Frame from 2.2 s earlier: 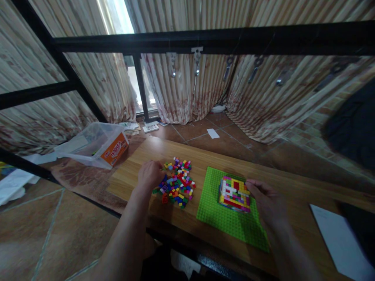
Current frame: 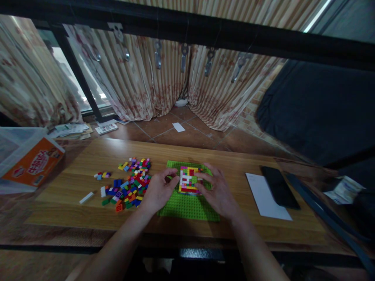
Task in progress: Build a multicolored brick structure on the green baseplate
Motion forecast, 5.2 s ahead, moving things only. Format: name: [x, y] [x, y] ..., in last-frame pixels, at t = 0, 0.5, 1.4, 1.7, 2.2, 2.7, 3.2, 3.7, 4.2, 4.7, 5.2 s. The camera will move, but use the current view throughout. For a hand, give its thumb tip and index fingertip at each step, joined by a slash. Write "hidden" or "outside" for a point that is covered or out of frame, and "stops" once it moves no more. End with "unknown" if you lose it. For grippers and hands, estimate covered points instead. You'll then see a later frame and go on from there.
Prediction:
long white brick: [86, 198] [86, 198] [86, 198] [86, 198] [88, 198] [97, 176] [187, 183] [203, 180] [198, 181] stops
left hand: [178, 177]/[180, 173] [180, 178]/[183, 175] [180, 178]/[184, 177] [171, 174]/[176, 172] [88, 198]/[89, 197] [104, 176]/[101, 178] [189, 183]/[187, 180] [178, 176]/[178, 173] [181, 179]/[183, 177] [181, 180]/[183, 177] [159, 167]/[162, 165]
right hand: [197, 184]/[194, 177] [198, 173]/[198, 168] [198, 172]/[197, 169] [195, 174]/[198, 170] [194, 174]/[198, 171] [220, 162]/[212, 164] [190, 186]/[186, 184] [203, 179]/[203, 179] [199, 180]/[196, 181] [199, 180]/[196, 181] [206, 173]/[205, 177]

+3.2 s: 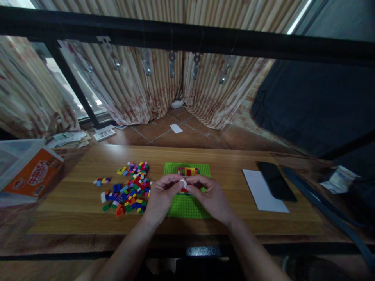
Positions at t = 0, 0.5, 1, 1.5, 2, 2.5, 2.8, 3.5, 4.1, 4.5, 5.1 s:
long white brick: [184, 183] [200, 180] [195, 181] stops
short white brick: [103, 197] [103, 197] [103, 197] [103, 197] [103, 197] [103, 197] [103, 197] [103, 202] [103, 196] [133, 192] [191, 184]
small bunch of mixed-color bricks: [103, 181] [103, 181] [103, 181] [103, 181] [103, 181] [103, 181] [104, 184] [122, 179] hidden hidden hidden
left hand: [185, 184]/[184, 181] [175, 177]/[176, 174] [178, 180]/[180, 178] [179, 181]/[181, 178] [157, 170]/[160, 168] [94, 191]/[96, 183] [107, 187]/[110, 182] [109, 190]/[110, 190] [108, 198]/[107, 198] [132, 181]/[129, 179] [190, 186]/[188, 188]
right hand: [186, 186]/[183, 185] [200, 179]/[200, 178] [196, 180]/[194, 181] [196, 180]/[194, 181] [203, 173]/[202, 176] [200, 172]/[200, 173] [196, 173]/[196, 173] [195, 172]/[195, 174] [202, 169]/[199, 173] [200, 169]/[198, 172] [194, 183]/[193, 182]

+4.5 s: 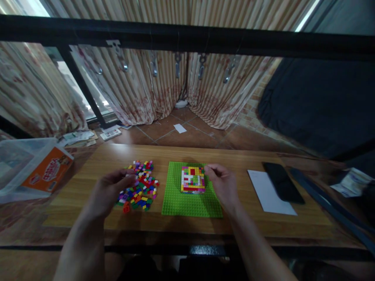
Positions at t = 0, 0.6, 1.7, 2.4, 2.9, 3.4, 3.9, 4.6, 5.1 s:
short white brick: [140, 189] [196, 183] [207, 179] [203, 181] [202, 179] [204, 180] [206, 180] [204, 179] [201, 180]
left hand: [138, 178]/[135, 176] [195, 185]/[193, 186] [181, 178]/[181, 179] [182, 179]/[182, 180] [181, 180]/[182, 182] [182, 181]/[182, 182] [181, 181]/[182, 182] [181, 181]/[183, 183] [182, 181]/[182, 179]
right hand: [205, 168]/[202, 171] [199, 182]/[197, 181] [209, 177]/[204, 176] [203, 177]/[201, 177] [201, 179]/[202, 175] [204, 179]/[203, 177] [205, 179]/[205, 177] [198, 179]/[203, 178] [195, 179]/[202, 179]

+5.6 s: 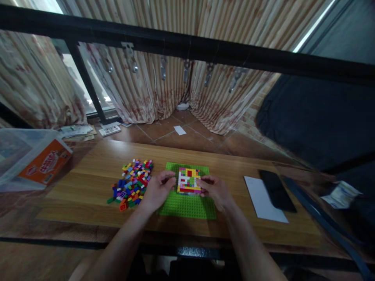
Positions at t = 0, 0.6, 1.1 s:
left hand: [176, 179]/[176, 177] [137, 162]/[136, 161] [123, 160]/[122, 159]
right hand: [194, 181]/[199, 182] [158, 206]/[151, 210] [141, 208]/[138, 208]

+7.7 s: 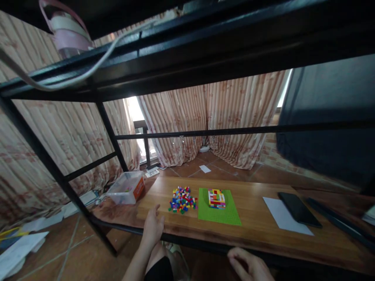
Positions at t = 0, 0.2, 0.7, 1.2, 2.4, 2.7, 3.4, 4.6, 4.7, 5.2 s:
small green brick: hidden hidden hidden [217, 217] [221, 194] [221, 195] [221, 195] [222, 194] [223, 193] hidden
left hand: [160, 215]/[159, 204] [167, 214]/[168, 204] [170, 213]/[173, 206] [172, 210]/[173, 207] stops
right hand: [229, 257]/[229, 265] [199, 225]/[195, 229] [183, 213]/[182, 213] [215, 217]/[216, 215] [222, 194]/[223, 196] [224, 195]/[223, 197] [224, 195]/[223, 197] [223, 194]/[225, 195] [222, 193]/[224, 194] [198, 205]/[196, 207]

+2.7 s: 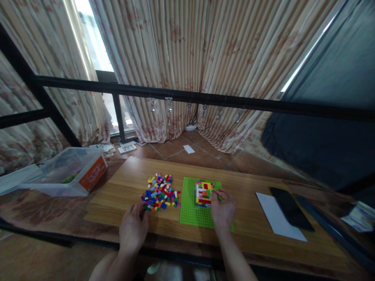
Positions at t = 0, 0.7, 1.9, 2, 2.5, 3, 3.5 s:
right hand: [216, 193]/[213, 193] [215, 192]/[214, 194] [213, 189]/[215, 189] [213, 188]/[214, 189] [181, 210]/[177, 210] [168, 208]/[164, 209] [170, 208]/[163, 206]

